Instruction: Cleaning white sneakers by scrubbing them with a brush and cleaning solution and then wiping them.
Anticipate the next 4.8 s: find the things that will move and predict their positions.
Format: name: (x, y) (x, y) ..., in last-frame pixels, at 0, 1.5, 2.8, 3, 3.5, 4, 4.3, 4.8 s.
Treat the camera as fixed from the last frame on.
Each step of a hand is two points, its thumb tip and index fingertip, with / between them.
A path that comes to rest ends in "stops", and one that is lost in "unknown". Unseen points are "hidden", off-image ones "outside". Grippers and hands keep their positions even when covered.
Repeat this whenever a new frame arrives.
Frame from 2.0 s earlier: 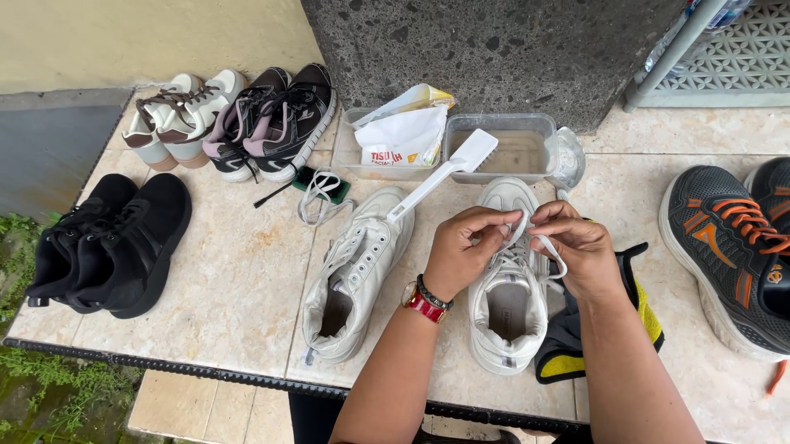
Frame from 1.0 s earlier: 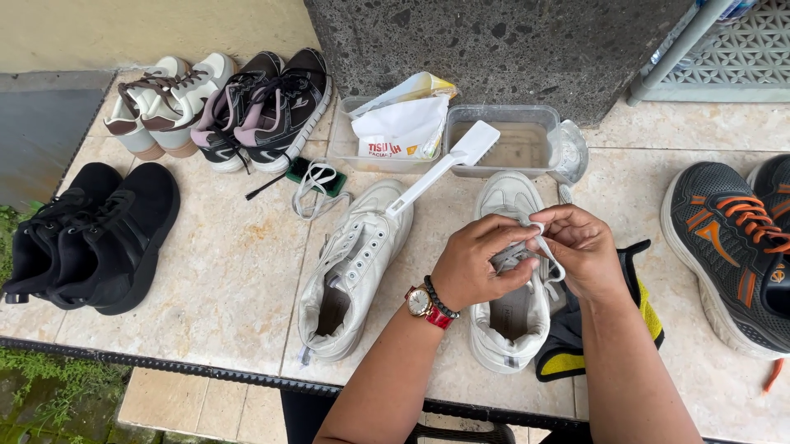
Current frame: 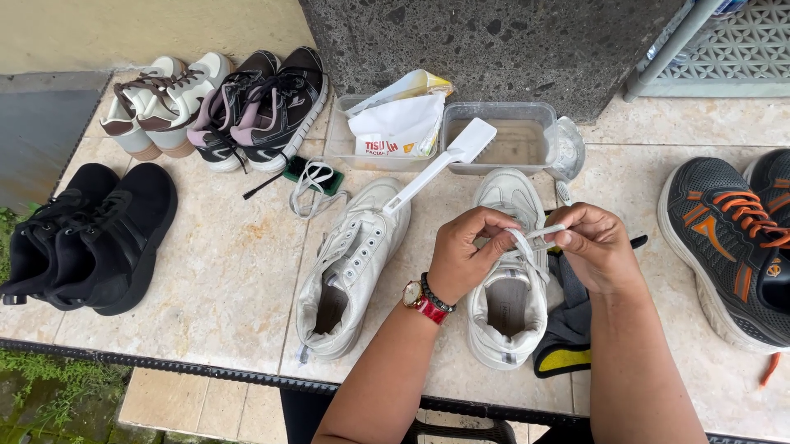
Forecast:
white sneaker's shoelace: (526, 238) (516, 245) (516, 243) (516, 242) (516, 243) (506, 245) (508, 246) (506, 253)
left hand: (519, 233)/(517, 223) (513, 234)/(509, 227) (510, 228)/(506, 221) (509, 228)/(507, 228) (486, 213)/(497, 232) (501, 227)/(498, 235) (493, 225)/(495, 239) (470, 234)/(496, 240)
right hand: (547, 236)/(554, 231) (508, 265)/(518, 242) (510, 272)/(517, 255) (525, 254)/(535, 250) (558, 247)/(550, 250) (508, 259)/(509, 239) (516, 254)/(518, 252) (513, 269)/(516, 255)

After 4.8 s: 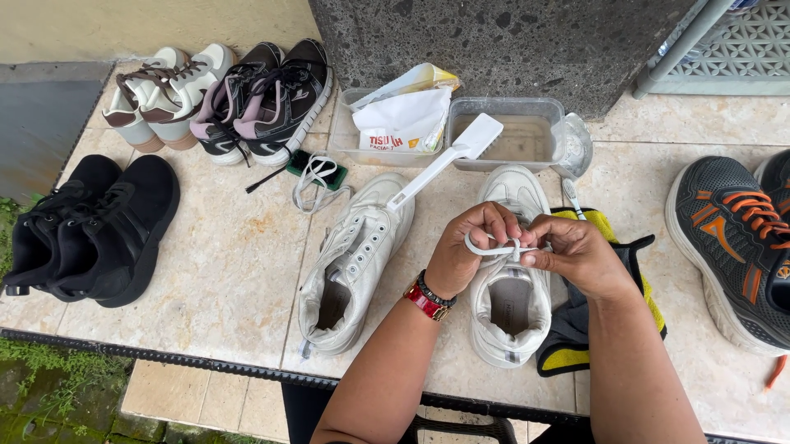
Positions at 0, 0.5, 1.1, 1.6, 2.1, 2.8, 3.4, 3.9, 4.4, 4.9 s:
left hand: (475, 231)/(501, 237) (499, 229)/(501, 236) (484, 215)/(491, 230) (481, 212)/(481, 245) (460, 209)/(486, 174) (465, 224)/(479, 188) (485, 215)/(455, 218) (490, 258)/(482, 257) (496, 268)/(488, 266) (488, 263)/(487, 262)
right hand: (517, 266)/(522, 252) (517, 246)/(513, 239) (536, 255)/(551, 242) (542, 227)/(537, 221) (578, 222)/(575, 200) (597, 198)/(597, 193) (576, 240)/(567, 225) (539, 257)/(538, 250) (537, 270)/(532, 263) (533, 254)/(536, 254)

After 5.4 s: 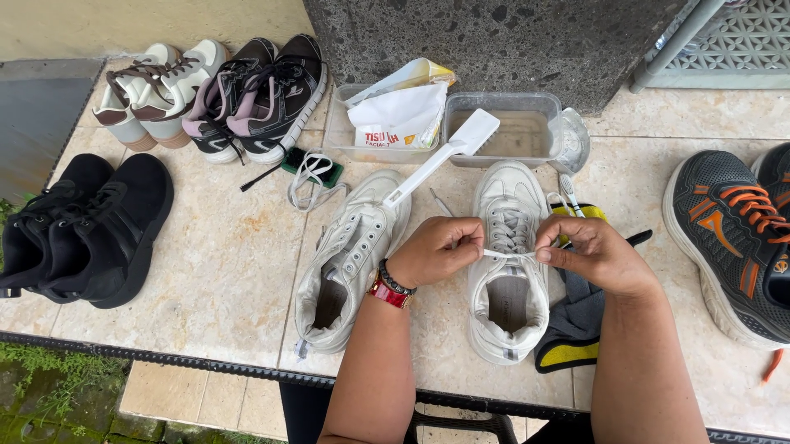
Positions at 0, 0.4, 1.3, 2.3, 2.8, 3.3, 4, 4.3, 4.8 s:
white sneaker's shoelace: (510, 254) (510, 253) (527, 235) (517, 235) (518, 238) (516, 235) (519, 232) (520, 236) (523, 240)
left hand: (477, 251)/(472, 256) (481, 251)/(468, 258) (523, 241)/(520, 224) (512, 243)/(513, 232) (510, 233)/(517, 237) (505, 229)/(504, 237) (507, 242)/(498, 243) (513, 247)/(505, 248) (520, 249)/(508, 255)
right hand: (537, 257)/(541, 257) (534, 243)/(535, 241) (556, 228)/(570, 215) (522, 231)/(525, 218) (521, 240)/(514, 233) (527, 246)/(524, 238) (535, 241)/(540, 223) (527, 246)/(541, 225) (530, 245)/(544, 226)

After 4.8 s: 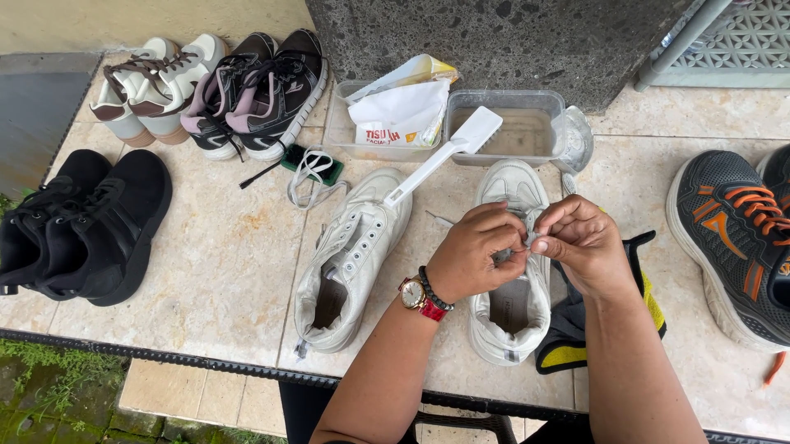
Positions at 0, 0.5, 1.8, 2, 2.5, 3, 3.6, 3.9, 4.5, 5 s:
white sneaker with laces: (511, 269) (511, 269) (511, 269) (511, 269) (511, 269) (511, 269) (511, 269) (510, 268) (557, 289) (613, 301)
yellow and gray cloth: (574, 302) (574, 302) (574, 302) (574, 302) (574, 302) (574, 302) (595, 310) (635, 307) (652, 290) (690, 307)
blue and white toothbrush: (569, 185) (569, 185) (569, 185) (569, 185) (569, 185) (569, 185) (604, 247) (641, 238) (662, 243) (683, 260)
left hand: (524, 250)/(511, 255) (492, 243)/(487, 244) (469, 243)/(454, 245) (480, 241)/(457, 242) (470, 247)/(461, 242) (494, 231)/(485, 223) (520, 299)/(501, 223) (499, 280)/(500, 226) (539, 274)/(542, 243) (615, 305)/(594, 244)
right hand: (533, 246)/(547, 226) (541, 254)/(530, 237) (576, 224)/(578, 228) (550, 252)/(547, 241) (566, 239)/(570, 236) (626, 184)/(638, 180) (607, 241)/(614, 223) (660, 235)/(643, 213) (663, 245)/(667, 189) (665, 248)/(677, 198)

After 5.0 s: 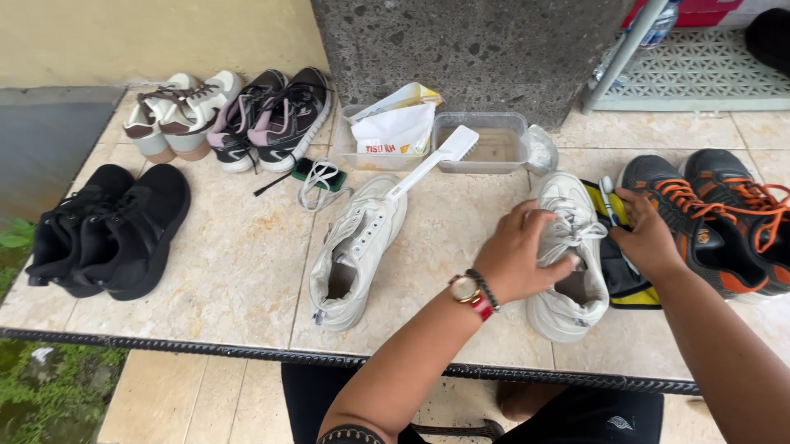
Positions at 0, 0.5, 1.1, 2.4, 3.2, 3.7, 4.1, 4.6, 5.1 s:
white sneaker with laces: (568, 255) (561, 260) (561, 260) (561, 260) (546, 260) (534, 260) stops
white sneaker without laces: (357, 250) (359, 251) (411, 274) (455, 246) (456, 243) (459, 248) stops
white scrub brush: (434, 160) (434, 160) (434, 160) (434, 160) (437, 160) (480, 169) (513, 118) (505, 127) (520, 123)
yellow and gray cloth: (623, 253) (618, 253) (619, 260) (630, 249) (598, 245) stops
blue and white toothbrush: (615, 218) (613, 218) (618, 214) (658, 213) (568, 213) stops
left hand: (571, 262)/(553, 220) (334, 265)/(347, 215) (386, 269)/(396, 237) (466, 284)/(439, 233) (409, 194)/(399, 184) (490, 221)/(476, 201) (457, 223)/(452, 197) (464, 242)/(452, 196) (468, 252)/(460, 207)
right hand: (612, 229)/(617, 190) (610, 229)/(610, 192) (603, 228)/(593, 207) (635, 204)/(632, 171) (519, 240)/(520, 210) (475, 178)/(485, 161) (508, 143)/(519, 123) (511, 153)/(508, 139) (522, 148)/(518, 137)

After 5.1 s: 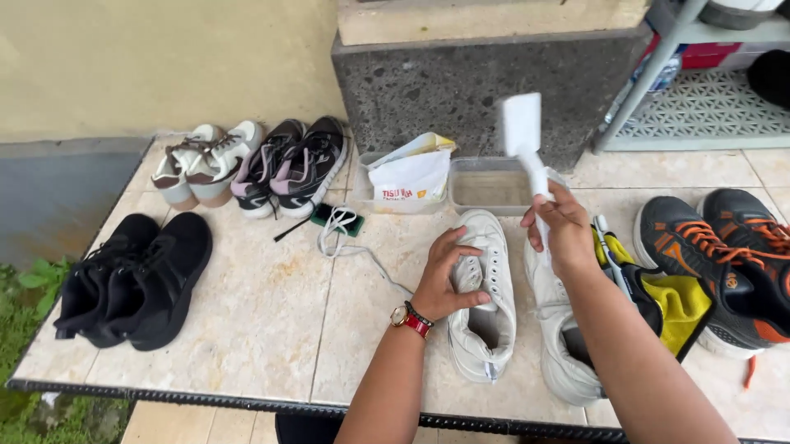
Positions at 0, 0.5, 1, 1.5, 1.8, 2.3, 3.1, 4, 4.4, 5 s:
white sneaker without laces: (480, 296) (476, 304) (475, 305) (472, 306) (473, 306) (473, 307) (471, 304) (472, 299) (468, 295) (434, 373)
white scrub brush: (535, 169) (535, 184) (504, 236) (506, 213) (525, 212) (509, 212) (533, 217) (559, 224) (533, 242) (453, 246)
left hand: (491, 301)/(481, 254) (475, 278)/(468, 269) (480, 287)/(438, 259) (455, 259)/(431, 256) (473, 276)/(478, 284) (481, 282)/(469, 290) (488, 288)/(470, 291) (519, 306)/(475, 272) (487, 285)/(469, 273) (532, 245)/(527, 242)
right hand: (540, 196)/(534, 185) (545, 189)/(544, 201) (516, 237)/(514, 231) (516, 217)/(514, 209) (526, 214)/(532, 207) (521, 213)/(529, 211) (545, 216)/(556, 214) (568, 238)/(565, 231) (540, 260)/(534, 234) (453, 296)/(441, 273)

